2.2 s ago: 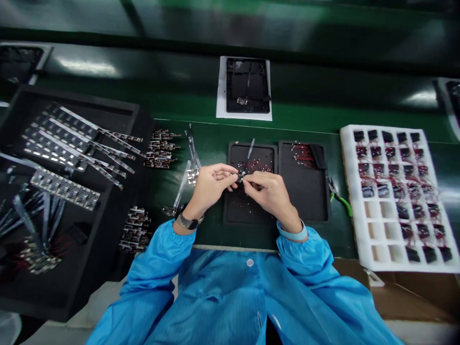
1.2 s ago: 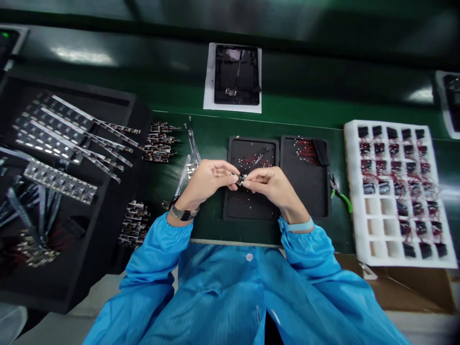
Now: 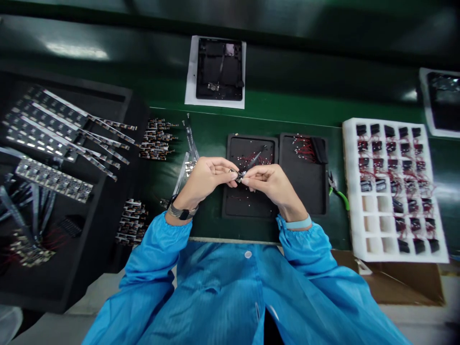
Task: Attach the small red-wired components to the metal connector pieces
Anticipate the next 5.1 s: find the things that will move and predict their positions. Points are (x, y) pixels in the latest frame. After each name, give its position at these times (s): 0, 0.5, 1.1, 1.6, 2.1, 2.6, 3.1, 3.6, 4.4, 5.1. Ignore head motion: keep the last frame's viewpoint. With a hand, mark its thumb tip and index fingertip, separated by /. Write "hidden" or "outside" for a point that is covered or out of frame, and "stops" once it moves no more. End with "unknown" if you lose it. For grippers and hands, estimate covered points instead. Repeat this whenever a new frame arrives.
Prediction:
metal connector board with ribbon cable: (239, 176) (219, 154) (218, 154) (217, 159) (224, 163) (234, 178) (235, 179) (234, 181) (226, 169) (277, 144)
small red-wired component: hidden hidden (251, 173) (259, 166) (251, 172) (242, 182) (241, 183) (239, 185) (239, 173) hidden
left hand: (241, 176)/(239, 172) (216, 155)/(213, 150) (216, 153)/(213, 141) (216, 152)/(217, 148) (231, 166)/(233, 161) (239, 181)/(242, 180) (239, 183)/(240, 181) (239, 184)/(238, 183) (239, 174)/(230, 171) (441, 83)/(456, 90)
right hand: (240, 182)/(242, 182) (255, 185)/(251, 179) (252, 173)/(253, 175) (261, 166)/(260, 167) (253, 173)/(252, 175) (245, 184)/(244, 187) (243, 187)/(244, 189) (239, 187)/(240, 188) (274, 166)/(269, 163) (296, 164)/(290, 168)

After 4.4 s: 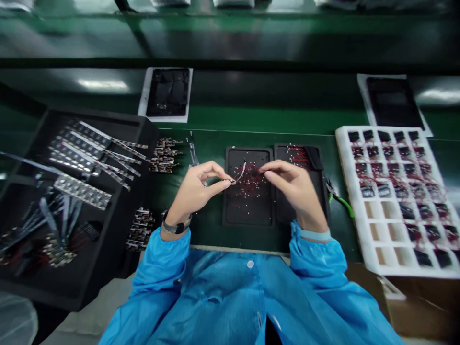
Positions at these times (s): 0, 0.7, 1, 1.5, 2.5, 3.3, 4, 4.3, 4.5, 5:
metal connector board with ribbon cable: (230, 180) (280, 153) (301, 140) (342, 118) stops
metal connector board with ribbon cable: hidden hidden hidden hidden hidden (206, 193) (218, 168) (235, 171) (240, 175) (241, 178)
left hand: (233, 182)/(225, 180) (411, 94)/(428, 99) unknown
right hand: (265, 174)/(262, 171) (288, 172)/(284, 176) (297, 178)/(295, 160) (327, 161)/(319, 160) (326, 166)/(327, 162) (347, 160)/(343, 158) (254, 176)/(248, 181) (247, 179)/(240, 181) (244, 180)/(241, 186) (244, 182)/(243, 190)

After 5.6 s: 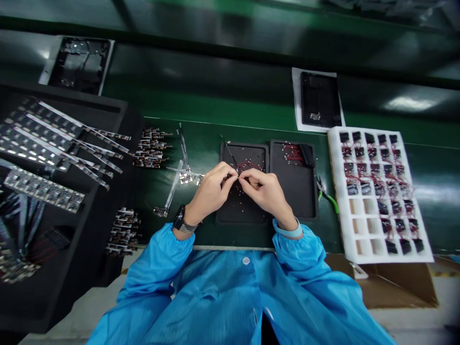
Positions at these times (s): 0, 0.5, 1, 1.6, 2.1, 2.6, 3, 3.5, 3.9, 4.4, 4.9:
metal connector board with ribbon cable: (238, 175) (237, 176) (236, 177) (236, 177) (237, 178) (236, 186) (237, 186) (235, 186) (212, 165) stops
left hand: (234, 177)/(237, 179) (235, 178)/(232, 174) (235, 178)/(232, 175) (235, 179)/(232, 176) (237, 180)/(233, 177) (238, 188)/(232, 183) (239, 188)/(233, 184) (239, 186)/(233, 182) (216, 169)/(209, 158) stops
right hand: (242, 181)/(240, 182) (240, 182)/(239, 185) (238, 184)/(239, 187) (236, 183)/(237, 186) (237, 184)/(237, 188) (235, 191)/(238, 194) (235, 192)/(239, 195) (235, 191)/(238, 193) (248, 194)/(251, 192) (248, 192)/(249, 192) (245, 187)/(243, 185)

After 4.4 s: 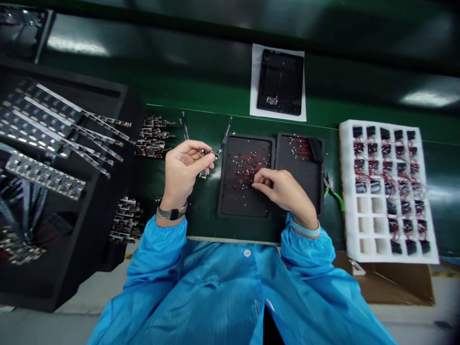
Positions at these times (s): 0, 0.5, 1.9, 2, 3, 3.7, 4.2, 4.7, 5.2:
metal connector board with ribbon cable: (213, 154) (214, 157) (239, 184) (239, 184) (238, 190) (219, 166) (188, 173) (162, 201) (165, 204)
small red-wired component: (253, 184) (246, 179) (242, 189) (241, 189) (241, 194) (224, 169) (190, 155) hidden hidden
left hand: (216, 156)/(210, 152) (218, 158)/(213, 153) (238, 185)/(242, 185) (238, 186)/(242, 186) (239, 192)/(240, 192) (220, 172)/(214, 169) (186, 175)/(182, 164) (155, 198)/(149, 189) (160, 202)/(164, 195)
right hand: (252, 186)/(253, 186) (250, 181)/(247, 179) (241, 190)/(242, 193) (241, 191)/(242, 194) (241, 195)/(243, 199) (241, 217)/(233, 204) (197, 211)/(196, 198) (196, 203)/(189, 207) (190, 212)/(187, 202)

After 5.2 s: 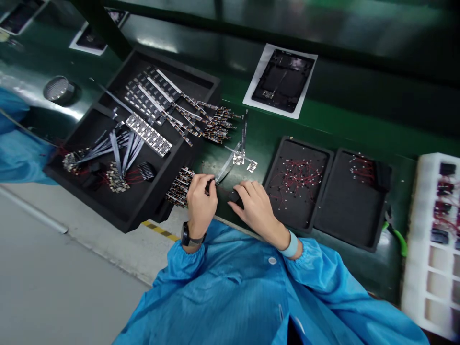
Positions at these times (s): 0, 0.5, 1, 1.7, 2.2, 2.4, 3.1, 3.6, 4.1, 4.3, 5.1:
metal connector board with ribbon cable: hidden hidden hidden hidden (260, 168) (260, 157) (300, 173) (296, 179) (295, 183) (295, 184) (294, 188)
left hand: (212, 182)/(215, 177) (219, 185)/(220, 177) (252, 174)/(250, 169) (253, 171)/(252, 167) (255, 170)/(258, 171) (261, 162)/(257, 160) (301, 173)/(298, 171) (295, 177)/(295, 176) (293, 180)/(294, 181) (294, 181)/(293, 182) (296, 188)/(293, 188)
right hand: (232, 200)/(232, 190) (235, 199)/(232, 194) (404, 189)/(407, 182) (387, 190)/(393, 187) (443, 194)/(422, 198) (401, 188)/(384, 195) (307, 177)/(301, 181) (299, 183)/(295, 188) (297, 187)/(294, 192) (298, 187)/(294, 192) (298, 194)/(294, 196)

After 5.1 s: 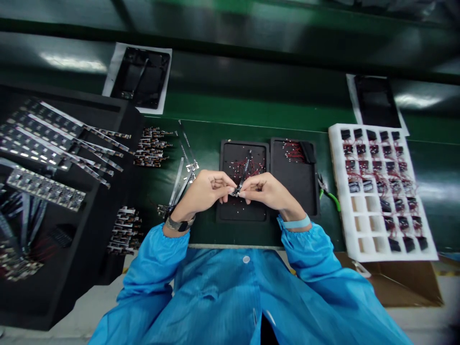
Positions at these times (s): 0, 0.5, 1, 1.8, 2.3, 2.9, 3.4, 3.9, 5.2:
metal connector board with ribbon cable: (236, 191) (235, 190) (214, 166) (206, 162) (213, 171) (235, 188) (235, 192) (234, 193) (219, 167)
small red-wired component: hidden hidden hidden (248, 178) (245, 180) (239, 192) (238, 196) (237, 197) hidden
left hand: (237, 190)/(235, 190) (235, 188)/(235, 188) (215, 168)/(211, 161) (209, 164)/(207, 153) (214, 169)/(212, 157) (236, 191)/(238, 188) (235, 194)/(238, 193) (234, 195)/(236, 194) (252, 164)/(266, 158)
right hand: (238, 197)/(240, 197) (237, 194)/(238, 195) (247, 188)/(246, 186) (248, 178)/(247, 178) (248, 181)/(246, 182) (240, 195)/(241, 197) (239, 198)/(240, 201) (237, 198)/(238, 202) (290, 155)/(287, 159)

